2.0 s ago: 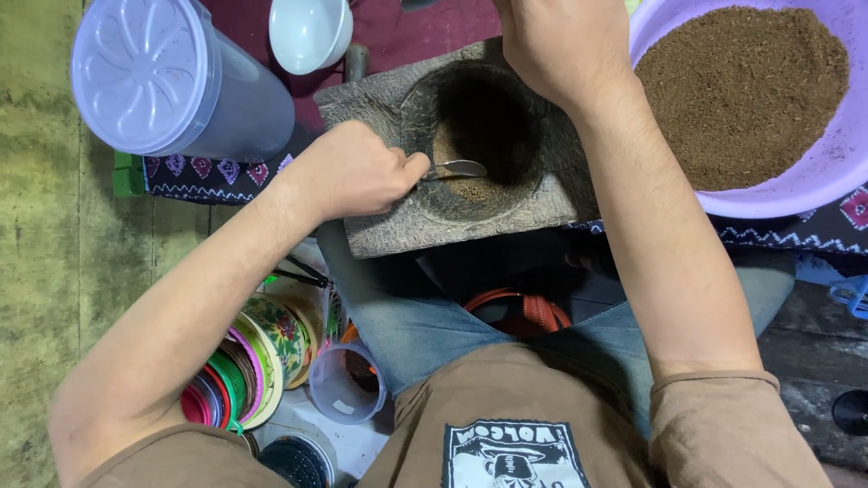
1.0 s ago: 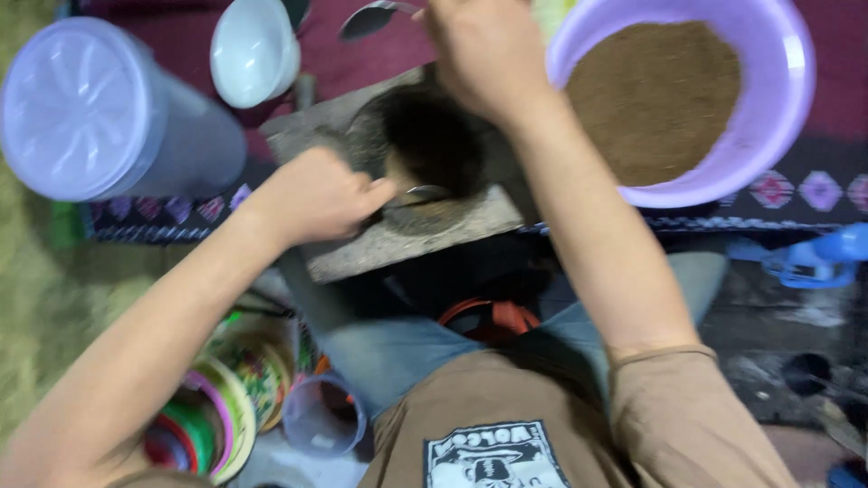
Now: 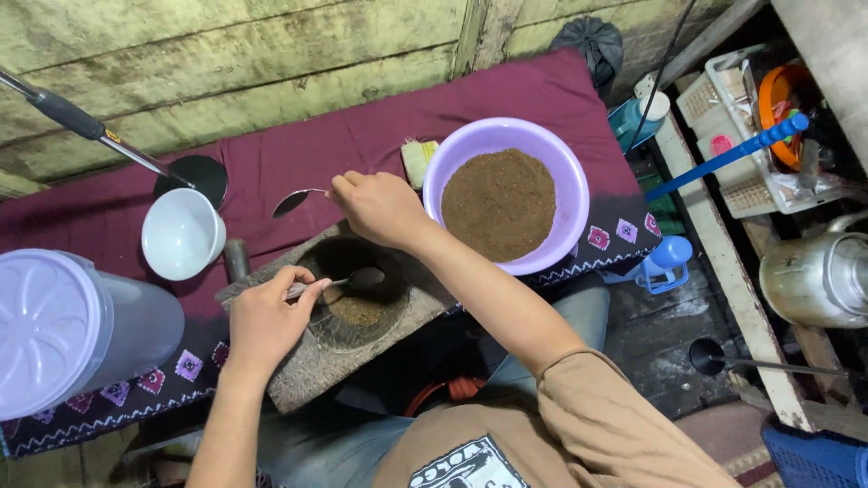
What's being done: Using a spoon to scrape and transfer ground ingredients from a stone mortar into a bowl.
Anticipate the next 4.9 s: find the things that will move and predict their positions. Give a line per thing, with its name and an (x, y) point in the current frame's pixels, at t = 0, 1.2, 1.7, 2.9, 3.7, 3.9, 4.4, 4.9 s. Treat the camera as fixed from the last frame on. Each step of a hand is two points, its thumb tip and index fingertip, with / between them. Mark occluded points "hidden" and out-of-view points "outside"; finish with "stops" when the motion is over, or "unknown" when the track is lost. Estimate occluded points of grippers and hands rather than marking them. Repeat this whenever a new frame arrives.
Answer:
small metal spoon: (338, 282) (297, 271) (298, 269) (333, 232) (508, 166) (498, 170) (306, 236) (299, 297)
large metal spoon: (317, 191) (359, 254) (351, 282) (395, 265) (579, 177) (575, 174) (457, 221) (358, 235)
left hand: (324, 287)/(312, 283) (291, 261)/(272, 265) (289, 258)/(269, 264) (308, 218)/(300, 228) (507, 165)/(498, 173) (495, 176)/(490, 184) (283, 190)/(287, 210) (291, 220)/(293, 213)
right hand: (340, 202)/(346, 199) (384, 246)/(383, 248) (377, 264)/(373, 268) (415, 253)/(416, 254) (596, 181)/(604, 191) (593, 196)/(589, 194) (502, 237)/(484, 229) (395, 247)/(384, 245)

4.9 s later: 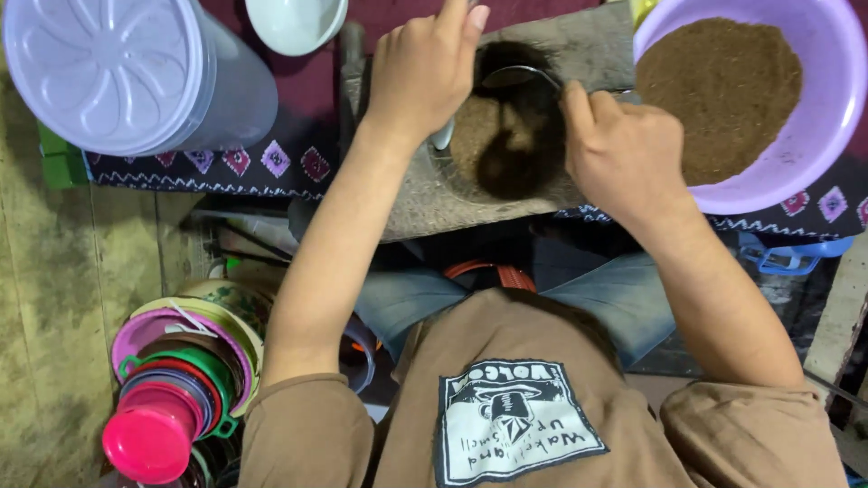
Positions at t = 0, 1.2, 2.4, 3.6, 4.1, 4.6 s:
large metal spoon: (548, 77) (548, 153) (562, 155) (541, 136) (536, 129) (529, 146)
left hand: (478, 15)/(477, 4) (496, 58)/(488, 56) (494, 60)/(479, 73) (494, 60)/(483, 64) stops
right hand: (590, 116)/(578, 107) (563, 163)/(583, 180) (588, 165)/(598, 173) (574, 170)/(570, 152) (584, 186)/(556, 145) (593, 191)/(554, 150)

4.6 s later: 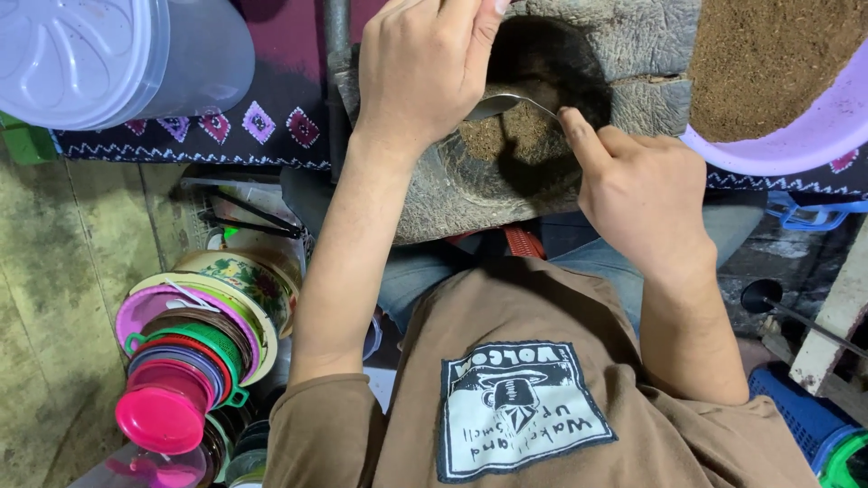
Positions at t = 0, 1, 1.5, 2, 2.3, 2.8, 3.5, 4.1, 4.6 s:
large metal spoon: (537, 106) (555, 88) (561, 103) (554, 124) (565, 98) (546, 128) (573, 69) (568, 115) (576, 121)
right hand: (611, 156)/(567, 111) (628, 135)/(585, 99) (605, 132)/(589, 116) (608, 151)/(588, 136) (610, 137)/(592, 117) (615, 162)/(577, 137) (605, 103)/(598, 81) (625, 145)/(601, 126) (653, 164)/(612, 131)

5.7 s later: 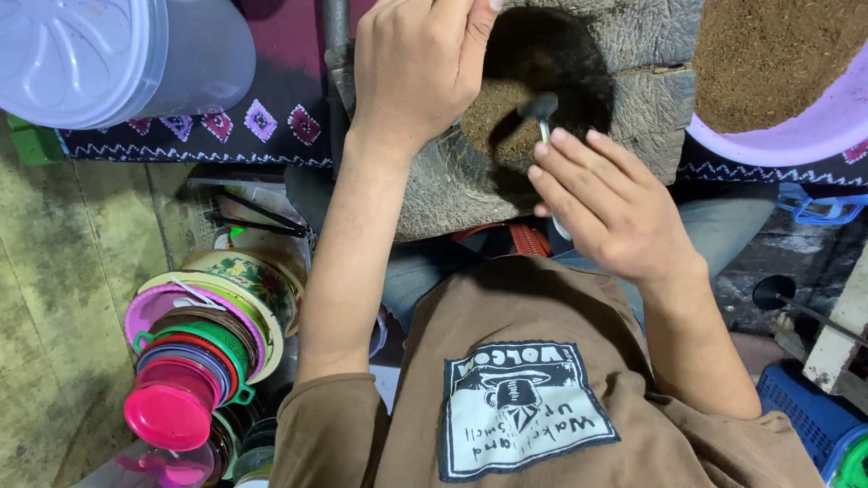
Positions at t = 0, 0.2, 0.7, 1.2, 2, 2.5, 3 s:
large metal spoon: (545, 131) (545, 148) (548, 155) (553, 141) (550, 138) (544, 167) (550, 152)
right hand: (531, 203)/(529, 171) (552, 204)/(528, 192) (541, 211)/(543, 210) (543, 197)/(545, 197) (543, 178)/(533, 193) (541, 216)/(533, 219) (540, 201)/(538, 209)

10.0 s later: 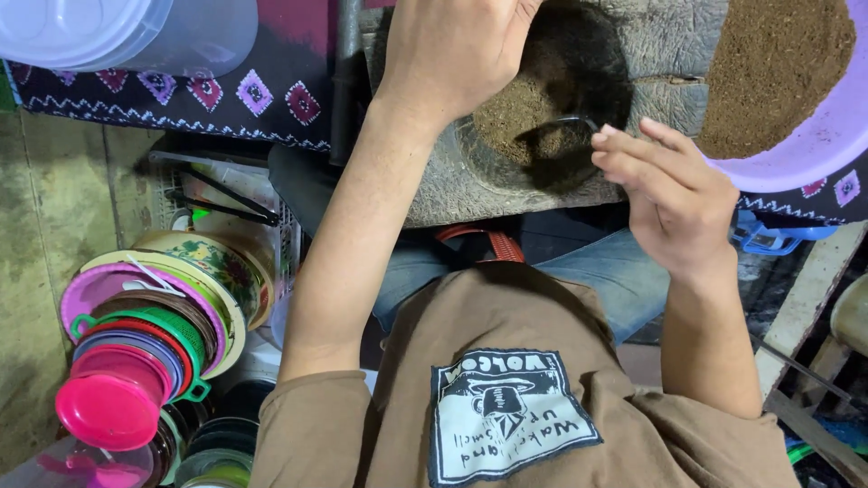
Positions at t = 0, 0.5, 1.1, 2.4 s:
large metal spoon: (586, 123) (577, 66) (585, 38) (561, 104)
right hand: (628, 151)/(598, 160) (605, 71)/(592, 75) (640, 85)/(615, 38) (632, 132)/(579, 97)

